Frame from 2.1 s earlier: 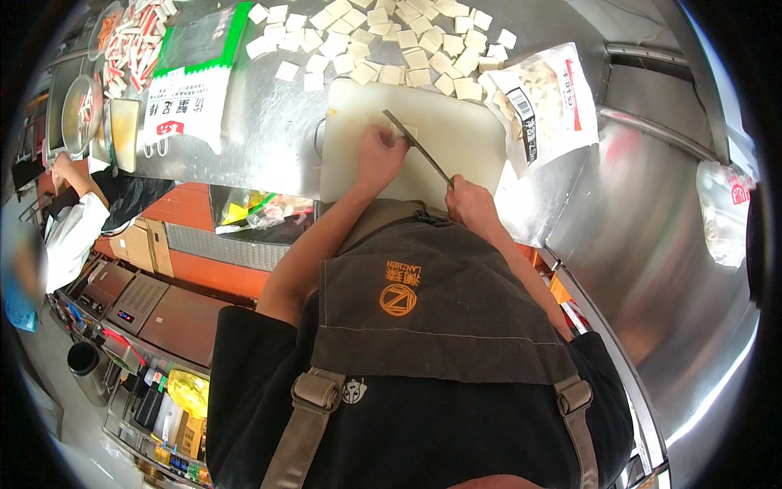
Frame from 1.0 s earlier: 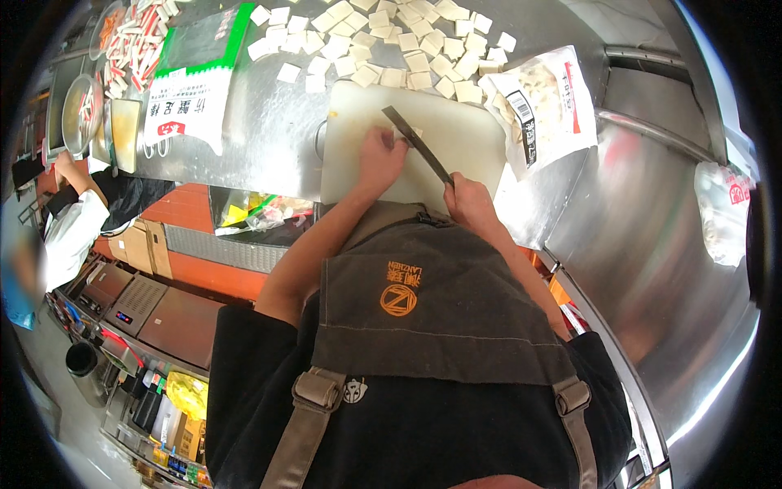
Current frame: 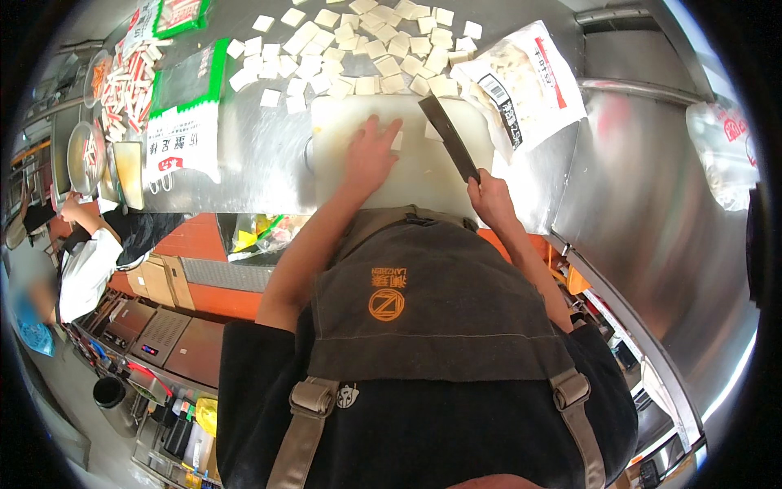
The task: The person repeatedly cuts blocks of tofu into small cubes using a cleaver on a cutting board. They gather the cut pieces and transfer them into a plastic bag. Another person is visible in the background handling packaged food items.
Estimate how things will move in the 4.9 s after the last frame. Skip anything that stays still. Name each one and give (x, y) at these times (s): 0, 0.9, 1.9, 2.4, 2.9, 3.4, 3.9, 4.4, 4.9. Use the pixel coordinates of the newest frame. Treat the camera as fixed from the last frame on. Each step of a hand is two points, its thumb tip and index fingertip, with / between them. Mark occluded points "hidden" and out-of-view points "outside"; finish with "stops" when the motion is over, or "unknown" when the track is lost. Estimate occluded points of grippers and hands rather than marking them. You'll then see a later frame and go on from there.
steel cleaver: (453, 143) (440, 147) (420, 147) (405, 151) (404, 152) (413, 152) (472, 153) (395, 174) (400, 184)
small stack of tofu slices: (395, 141) (381, 130) (384, 139) (381, 141) (385, 144) (390, 142) (427, 134) (429, 136) hidden
left hand: (393, 155)/(398, 123) (377, 151)/(386, 140) (371, 153)/(354, 126) (385, 143)/(373, 148) (386, 146)/(375, 146) (394, 142)/(379, 134) (417, 133)/(413, 122) (327, 75)/(325, 55) (337, 62)/(341, 50)
right hand: (470, 180)/(476, 181) (459, 186)/(464, 190) (449, 189)/(455, 191) (437, 189)/(444, 189) (434, 189)/(442, 190) (435, 188)/(440, 186) (476, 189)/(478, 195) (434, 199)/(423, 181) (435, 126)/(432, 121)

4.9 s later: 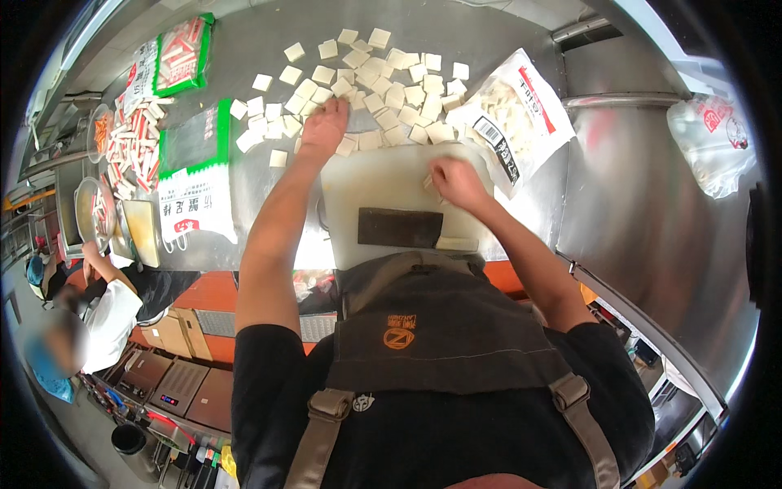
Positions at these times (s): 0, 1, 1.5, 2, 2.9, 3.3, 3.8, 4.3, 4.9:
stack of square tofu slices: (330, 108) (364, 137) (364, 146) (360, 142) (343, 139) (338, 157) (375, 176) (382, 184) (383, 173)
left hand: (336, 118)/(338, 105) (362, 127)/(364, 118) (364, 139)/(370, 129) (359, 133)/(365, 126) (342, 131)/(343, 123) (348, 154)/(346, 145) (380, 195)/(384, 184) (376, 198)/(371, 168) (376, 186)/(377, 176)
right hand: (436, 173)/(433, 168) (381, 125)/(384, 115) (379, 151)/(363, 137) (377, 141)/(365, 130) (354, 132)/(348, 123) (372, 164)/(357, 153) (450, 192)/(439, 179) (403, 203)/(399, 178) (382, 185)/(380, 168)

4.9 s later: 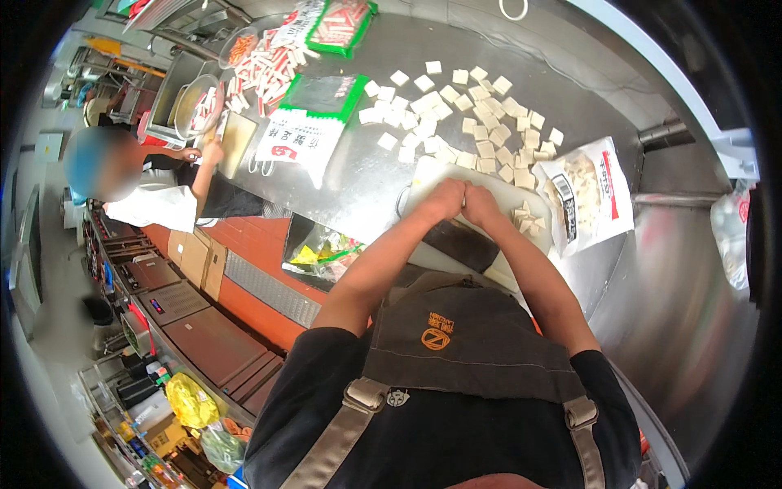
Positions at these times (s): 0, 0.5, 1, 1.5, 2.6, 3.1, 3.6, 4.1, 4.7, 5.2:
steel cleaver: (467, 247) (467, 247) (467, 247) (465, 246) (476, 198) (474, 207) (473, 208) (471, 206) (467, 210) (521, 225)
stack of square tofu slices: (464, 194) (464, 194) (465, 197) (462, 196) (462, 199) (458, 201) (458, 201) (458, 203) (461, 202) (506, 218)
left hand: (454, 202)/(459, 195) (456, 199)/(457, 195) (457, 198)/(459, 196) (452, 208)/(459, 183) (457, 197)/(446, 200) (460, 205)/(448, 205) (460, 205)/(448, 204) (460, 206)/(449, 204) (459, 206)/(447, 196) (498, 218)/(491, 198)
right hand: (459, 205)/(463, 191) (461, 203)/(465, 189) (459, 205)/(464, 192) (490, 270)/(490, 245) (493, 240)/(498, 241) (495, 247)/(501, 246) (495, 249)/(501, 249) (494, 246)/(500, 247) (488, 246)/(490, 247) (523, 270)/(524, 270)

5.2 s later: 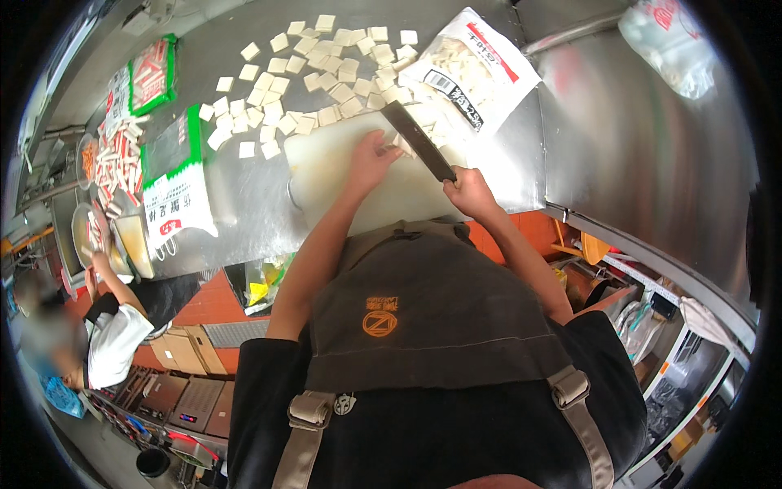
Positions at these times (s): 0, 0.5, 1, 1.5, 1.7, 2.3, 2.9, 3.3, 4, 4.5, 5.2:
steel cleaver: (420, 143) (446, 169) (386, 205) (350, 200) (357, 198) stops
stack of square tofu slices: (402, 145) (421, 157) (397, 129) hidden hidden hidden hidden hidden hidden hidden hidden
stack of square tofu slices: hidden hidden hidden (254, 116) (248, 115) (279, 135) (326, 145) (344, 156) (325, 152) (309, 150) (312, 113)
left hand: (395, 150)/(377, 134) (421, 162)/(430, 146) (385, 123)/(385, 111) (263, 124)/(259, 110) (257, 122)/(253, 109) (281, 143)/(286, 134) (323, 145)/(333, 138) (329, 152)/(333, 148) (320, 140)/(325, 133) (298, 132)/(305, 127) (312, 102)/(312, 92)
right hand: (448, 184)/(450, 183) (475, 187)/(467, 167) (434, 224)/(419, 204) (377, 186)/(365, 174) (316, 125)/(308, 118) (285, 137)/(284, 128) (340, 147)/(335, 144) (344, 162)/(339, 153) (325, 154)/(317, 141) (352, 44)/(351, 34) (334, 111)/(324, 103)

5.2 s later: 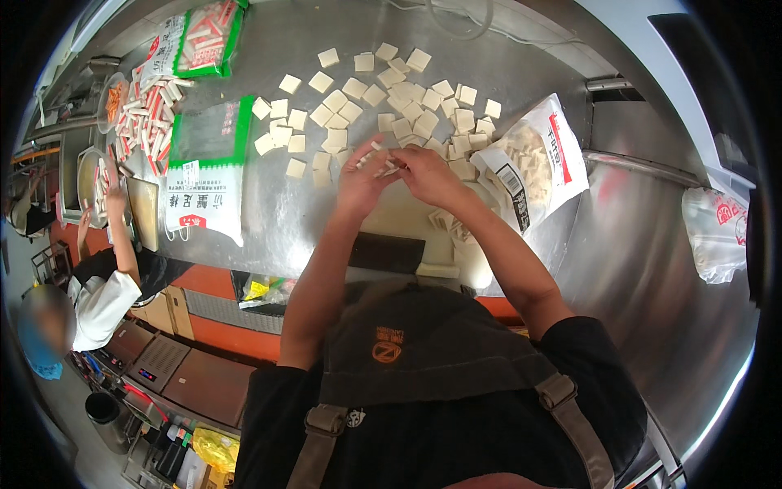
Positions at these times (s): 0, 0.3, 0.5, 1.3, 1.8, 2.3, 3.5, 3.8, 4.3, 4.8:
steel cleaver: (392, 254) (392, 254) (392, 254) (392, 254) (392, 254) (392, 254) (392, 254) (392, 254) (391, 250) (440, 275)
stack of square tofu slices: (380, 163) (376, 169) (360, 175) (384, 203) (396, 260) (407, 259) (387, 204) (385, 201) (379, 198) (381, 192)
left hand: (385, 153)/(386, 139) (376, 158)/(381, 148) (359, 164)/(362, 154) (396, 202)/(395, 189) (400, 255)/(415, 233) (399, 252)/(419, 233) (384, 219)/(379, 199) (385, 216)/(378, 196) (386, 216)/(392, 197) (378, 211)/(383, 206)
right hand: (403, 169)/(395, 157) (395, 169)/(385, 157) (422, 118)/(420, 107) (403, 217)/(400, 205) (392, 271)/(384, 247) (399, 273)/(396, 250) (390, 215)/(389, 197) (388, 214)/(389, 194) (424, 267)/(417, 253) (478, 302)/(469, 283)

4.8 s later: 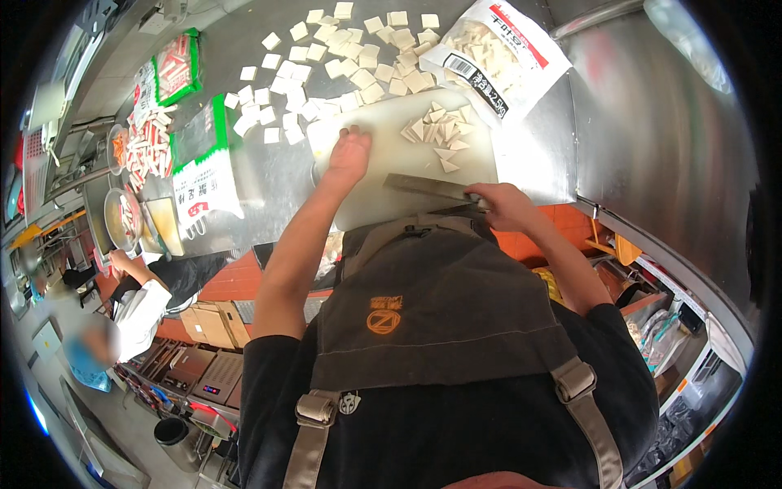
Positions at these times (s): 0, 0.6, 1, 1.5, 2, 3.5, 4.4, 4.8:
steel cleaver: (433, 189) (409, 151) (367, 151) (352, 154) (312, 175) (327, 157) (465, 155) (455, 173)
stack of square tofu slices: (356, 132) (363, 150) (365, 153) (364, 152) (360, 156) (371, 152) (406, 133) (414, 136)
left hand: (358, 150)/(363, 145) (360, 163)/(355, 125) (368, 166)/(353, 140) (373, 165)/(347, 136) (362, 159)/(356, 162) (369, 156)/(364, 162) (415, 141)/(396, 119) (402, 126)/(392, 109)
right hand: (486, 211)/(469, 192) (449, 188)/(446, 171) (412, 180)/(413, 168) (406, 176)/(407, 163) (422, 175)/(421, 166) (419, 168)/(422, 165) (494, 195)/(494, 194) (491, 210)/(492, 203)

